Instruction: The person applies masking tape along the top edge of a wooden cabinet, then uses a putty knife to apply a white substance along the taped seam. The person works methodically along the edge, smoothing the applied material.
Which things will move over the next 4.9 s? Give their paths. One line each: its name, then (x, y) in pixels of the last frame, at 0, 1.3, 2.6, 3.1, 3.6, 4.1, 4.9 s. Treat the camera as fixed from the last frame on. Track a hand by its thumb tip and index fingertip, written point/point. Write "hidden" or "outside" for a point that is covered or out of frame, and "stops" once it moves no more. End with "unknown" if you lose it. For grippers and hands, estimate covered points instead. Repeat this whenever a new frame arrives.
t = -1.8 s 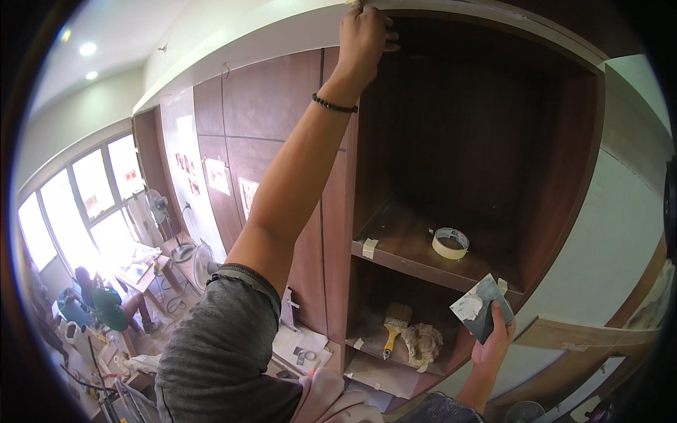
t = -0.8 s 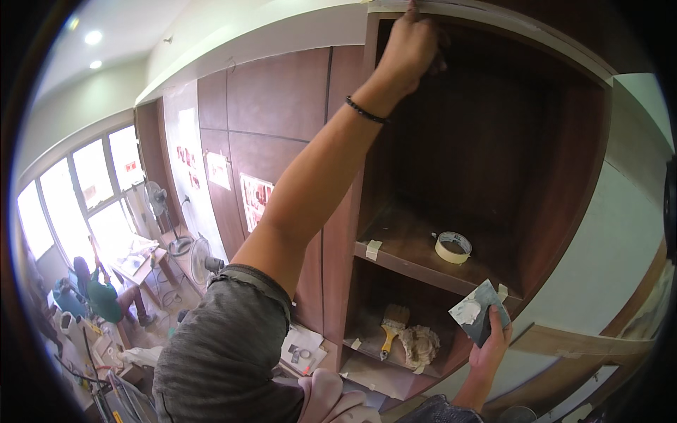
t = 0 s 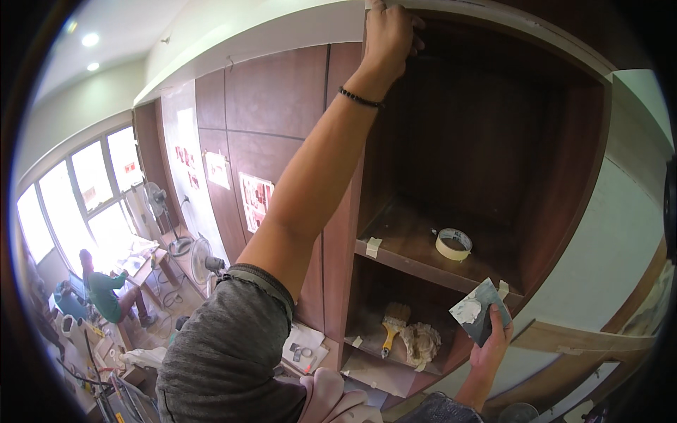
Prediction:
flat metal scraper with white putty: (480, 312) (485, 319) (490, 322) stops
left hand: (398, 11)/outside (447, 0)/(470, 29) (426, 18)/(415, 22) (396, 6)/(373, 1) (390, 12)/(373, 11) (485, 25)/(467, 20) outside/(421, 0)
right hand: (499, 305)/(499, 300) (501, 314)/(498, 309) (505, 317)/(504, 311) (507, 318)/(508, 311) (507, 317)/(503, 311) (506, 322)/(507, 315) (508, 322)/(509, 317)

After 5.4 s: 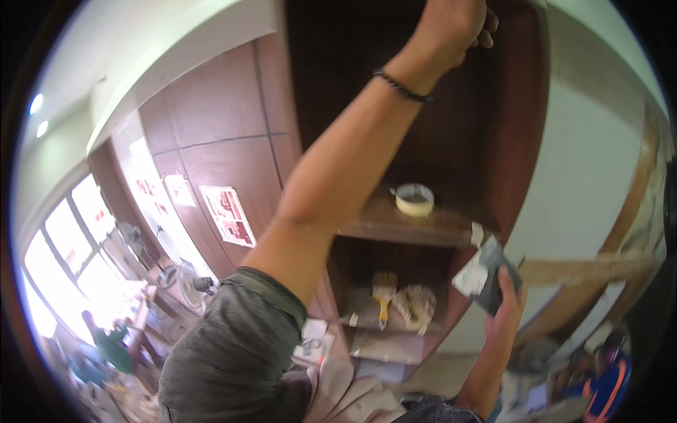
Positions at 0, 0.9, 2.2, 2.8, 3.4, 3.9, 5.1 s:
flat metal scraper with white putty: (487, 276) (485, 266) (466, 252) (466, 252) (467, 252) (467, 254) (460, 255)
left hand: outside/(490, 14) (419, 268)/(463, 273) outside outside outside outside outside
right hand: (504, 269)/(507, 262) (499, 256)/(488, 255) (481, 243)/(473, 244) (482, 243)/(471, 243) (483, 243)/(474, 246) (482, 243)/(473, 247) (475, 243)/(469, 247)

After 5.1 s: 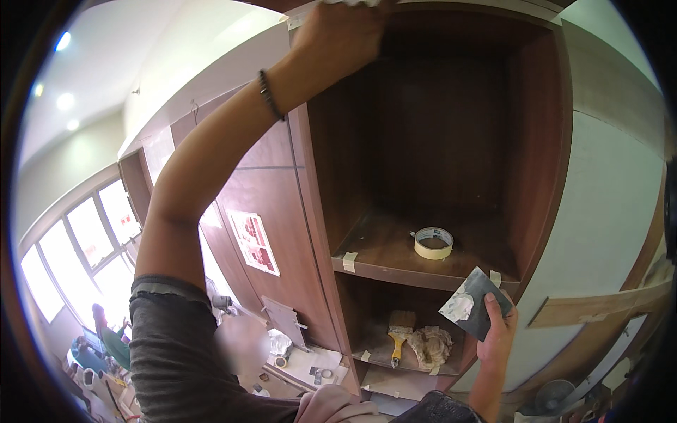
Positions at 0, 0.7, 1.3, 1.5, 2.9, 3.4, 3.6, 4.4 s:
flat metal scraper with white putty: (476, 304) (477, 301) (464, 302) (460, 300) (466, 301) (474, 302) (472, 301) (467, 300)
left hand: (364, 24)/outside (375, 17)/outside (384, 308)/(437, 304) (399, 313)/(450, 313) (382, 65)/(377, 15) (369, 31)/outside (370, 27)/outside (369, 12)/outside
right hand: (492, 293)/(486, 296) (493, 291)/(487, 297) (479, 293)/(470, 292) (474, 291)/(465, 292) (483, 291)/(477, 287) (490, 291)/(484, 293) (489, 292)/(482, 289) (484, 290)/(477, 293)

